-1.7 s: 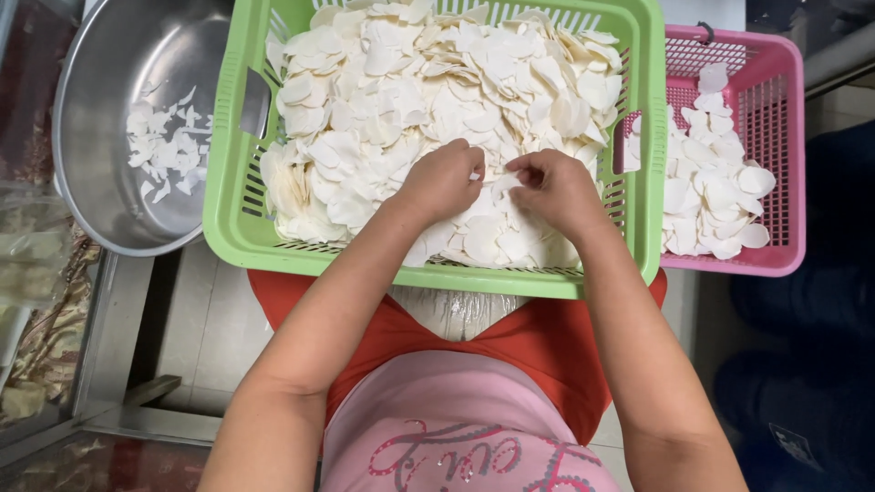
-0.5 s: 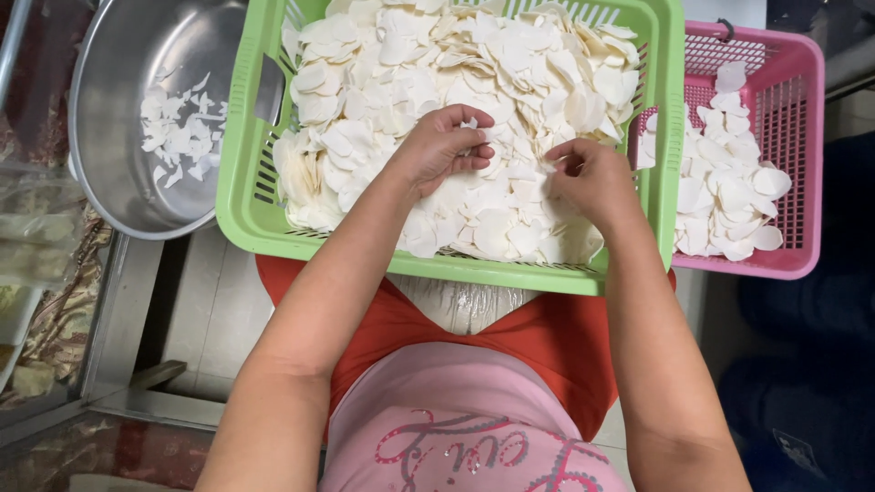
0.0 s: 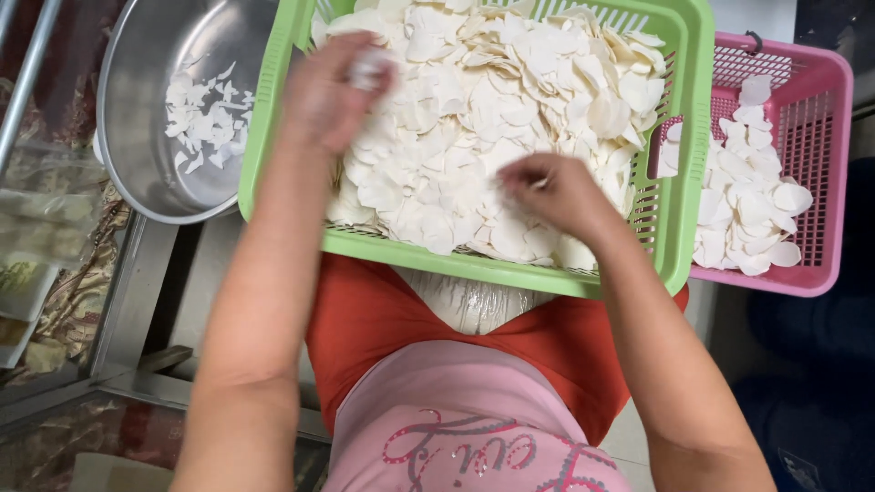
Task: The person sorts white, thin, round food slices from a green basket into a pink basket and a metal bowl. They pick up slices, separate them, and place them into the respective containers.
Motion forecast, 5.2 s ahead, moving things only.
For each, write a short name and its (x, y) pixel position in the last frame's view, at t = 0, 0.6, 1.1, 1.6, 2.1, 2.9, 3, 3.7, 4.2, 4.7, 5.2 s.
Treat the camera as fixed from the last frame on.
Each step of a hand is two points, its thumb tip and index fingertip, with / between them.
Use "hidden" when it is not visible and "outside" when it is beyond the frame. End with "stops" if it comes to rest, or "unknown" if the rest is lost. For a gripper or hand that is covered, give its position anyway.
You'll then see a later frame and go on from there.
left hand: (355, 40)/(365, 34) (433, 196)/(441, 189) (471, 204)/(464, 199) (462, 201)/(473, 192) (464, 204)/(469, 203) (484, 182)/(488, 172) (485, 180)/(486, 179) (502, 148)/(511, 147) (239, 33)/(243, 13) (521, 226)/(523, 192) (472, 150)/(474, 136)
right hand: (515, 196)/(503, 178) (500, 212)/(495, 203) (536, 183)/(533, 172) (532, 207)/(531, 202) (521, 189)/(522, 183) (566, 172)/(551, 158) (569, 171)/(552, 155) (540, 194)/(542, 191) (770, 142)/(774, 128) (553, 146)/(544, 119) (542, 228)/(555, 190)

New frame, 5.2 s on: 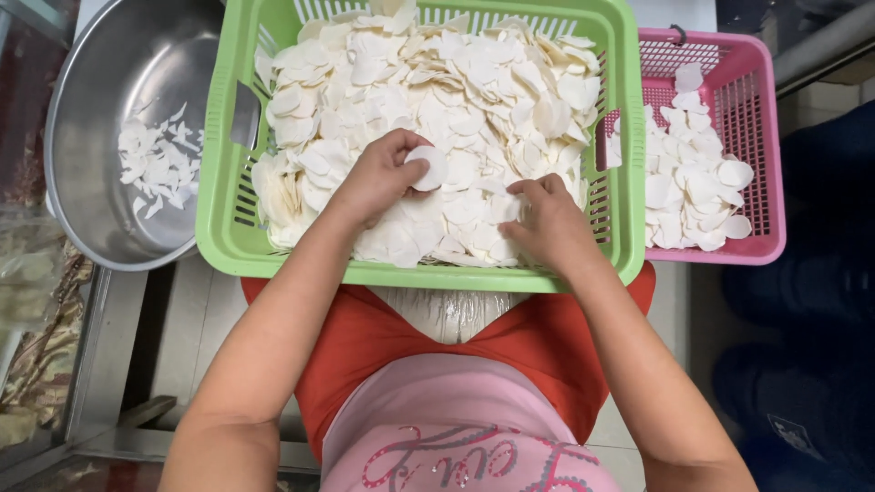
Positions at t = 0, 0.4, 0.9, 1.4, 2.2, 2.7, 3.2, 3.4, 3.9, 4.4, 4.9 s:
bunch of white round slices: (425, 168) (470, 163) (474, 163) (477, 163) (492, 171) (502, 158) (503, 164) (514, 171) (528, 155) (446, 119) (494, 125)
white round food slice: hidden (526, 186) (572, 147) hidden hidden hidden hidden hidden hidden hidden hidden
left hand: (425, 164)/(427, 150) (472, 171)/(487, 156) (465, 179)/(463, 162) (472, 151)/(473, 160) (491, 142)/(491, 152) (506, 165)/(502, 133) (501, 162)/(503, 141) (512, 178)/(518, 171) (519, 167)/(524, 158) (398, 77)/(441, 93) (489, 133)/(499, 126)
right hand: (504, 232)/(513, 193) (554, 197)/(550, 187) (569, 156)/(563, 140) (546, 131)/(551, 113) (537, 174)/(536, 167) (530, 159)/(529, 148) (525, 164)/(513, 152) (536, 161)/(513, 159) (547, 194)/(533, 150) (509, 164)/(517, 145) (569, 179)/(569, 144)

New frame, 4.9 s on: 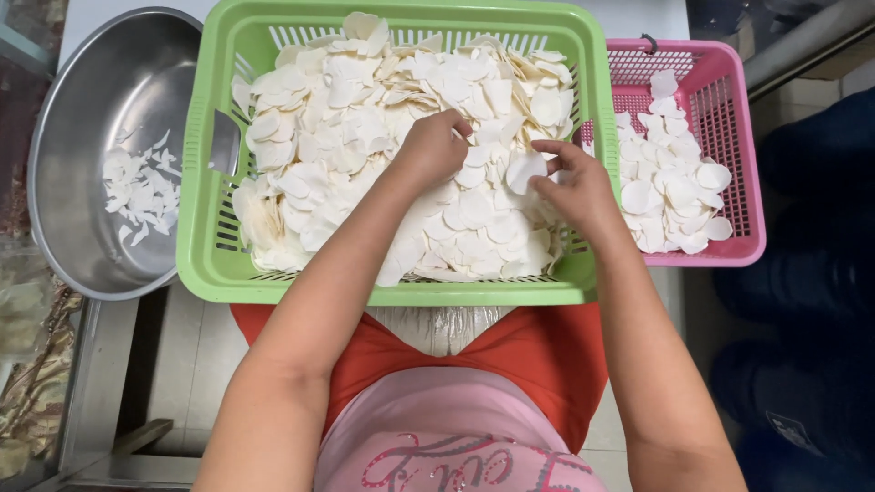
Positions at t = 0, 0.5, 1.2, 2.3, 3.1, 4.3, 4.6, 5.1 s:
bunch of white round slices: (461, 135) (470, 164) (683, 156) hidden hidden hidden hidden hidden
bunch of white round slices: (525, 171) (529, 193) (739, 148) hidden hidden hidden hidden hidden
bunch of white round slices: hidden hidden hidden (551, 119) (552, 137) (694, 129) hidden hidden
left hand: (457, 143)/(467, 136) (467, 164)/(468, 159) (680, 137)/(684, 130) (465, 139)/(476, 124) (488, 83)/(500, 69) (675, 120)/(671, 96) (595, 133)/(614, 95) (493, 187)/(512, 165)
right hand: (535, 185)/(533, 150) (521, 211)/(534, 190) (733, 149)/(740, 134) (564, 112)/(554, 106) (547, 140)/(548, 114) (701, 144)/(699, 147) (717, 191)/(740, 176) (514, 211)/(524, 172)

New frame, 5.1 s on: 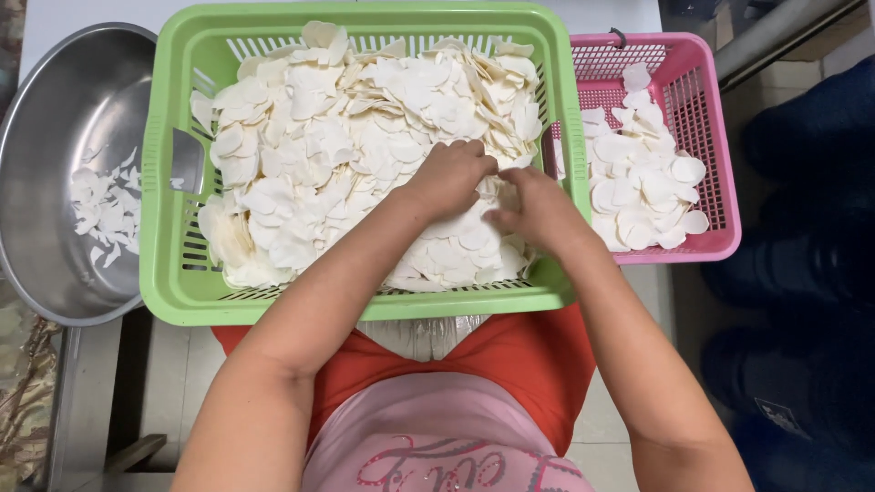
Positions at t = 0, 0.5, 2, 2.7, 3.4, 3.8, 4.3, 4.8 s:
bunch of white round slices: hidden hidden (361, 185) (384, 109) (413, 137) (411, 74) (424, 71) (435, 68)
bunch of white round slices: hidden hidden (489, 171) (501, 173) (457, 182) (500, 168) (505, 169) (509, 164)
left hand: (473, 194)/(491, 171) (455, 227)/(442, 188) (363, 177)/(369, 157) (386, 123)/(388, 106) (401, 157)/(410, 123) (399, 82)/(411, 66) (403, 113)/(450, 67) (417, 77)/(442, 65)
right hand: (494, 219)/(503, 178) (471, 251)/(477, 207) (493, 174)/(478, 153) (494, 167)/(505, 154) (453, 198)/(461, 171) (502, 169)/(508, 163) (510, 168)/(516, 157) (514, 160)/(518, 153)

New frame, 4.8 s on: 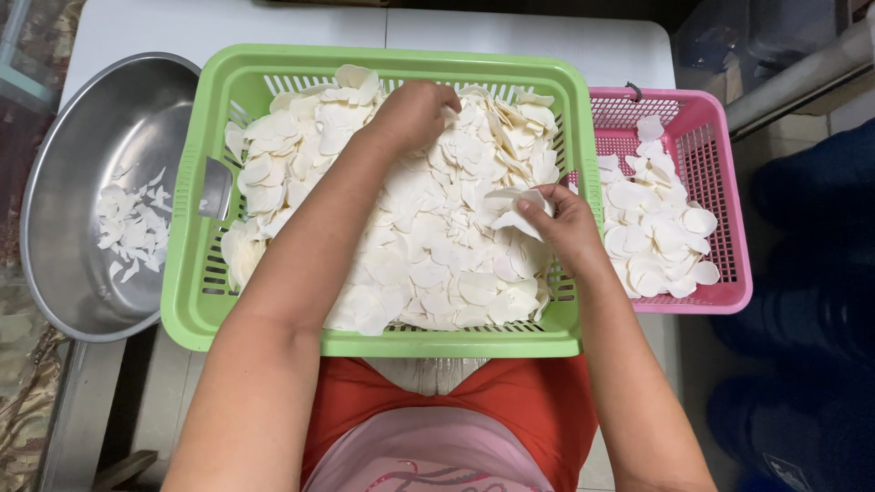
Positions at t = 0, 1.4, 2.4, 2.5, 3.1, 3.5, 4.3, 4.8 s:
bunch of white round slices: (448, 115) (690, 183) hidden hidden hidden hidden hidden hidden
bunch of white round slices: (517, 209) (706, 219) hidden hidden hidden hidden hidden hidden
left hand: (430, 122)/(454, 111) (692, 198)/(680, 157) (484, 208)/(489, 206) (485, 201)/(487, 203) (394, 144)/(406, 126) (407, 135)/(400, 122) (399, 221)/(401, 191) (408, 221)/(406, 172)
right hand: (521, 205)/(526, 198) (721, 208)/(729, 189) (502, 269)/(514, 234) (508, 278)/(518, 245) (519, 225)/(518, 207) (526, 209)/(526, 188) (503, 241)/(494, 220) (519, 206)/(518, 189)

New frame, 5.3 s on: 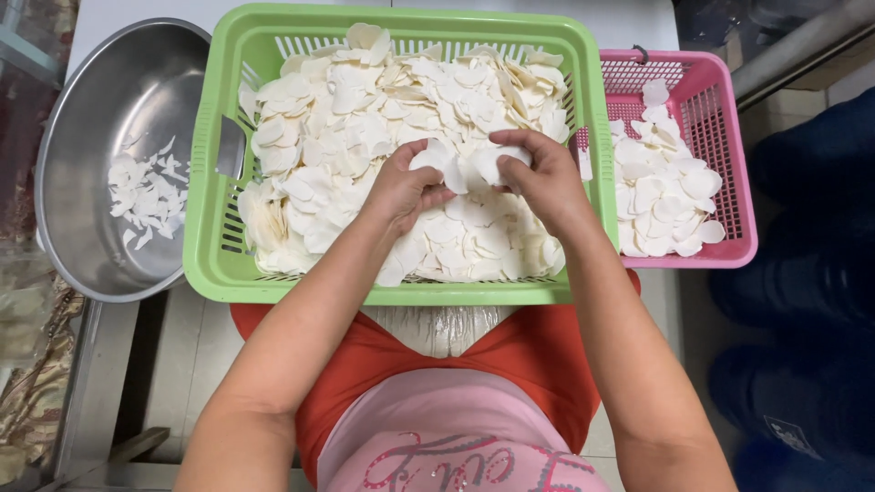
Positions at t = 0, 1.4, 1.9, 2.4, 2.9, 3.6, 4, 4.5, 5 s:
bunch of white round slices: (437, 163) (356, 173) (360, 172) (437, 187) (406, 189) (350, 180) (351, 181) (400, 185) (406, 187)
bunch of white round slices: hidden hidden (494, 218) (487, 176) (459, 184) hidden hidden hidden hidden
white food slices: hidden hidden hidden hidden hidden (406, 139) (410, 150) (482, 158) hidden
left hand: (439, 175)/(430, 144) (337, 134)/(366, 139) (333, 142)/(353, 149) (420, 162)/(443, 167) (379, 156)/(402, 147) (310, 147)/(339, 138) (313, 148)/(341, 142) (366, 152)/(392, 148) (375, 151)/(399, 142)
right hand: (503, 162)/(499, 139) (486, 238)/(477, 217) (490, 228)/(492, 209) (522, 164)/(490, 154) (479, 136)/(466, 119) (402, 156)/(416, 120) (420, 156)/(422, 132) (476, 151)/(484, 123) (487, 106)/(488, 85)

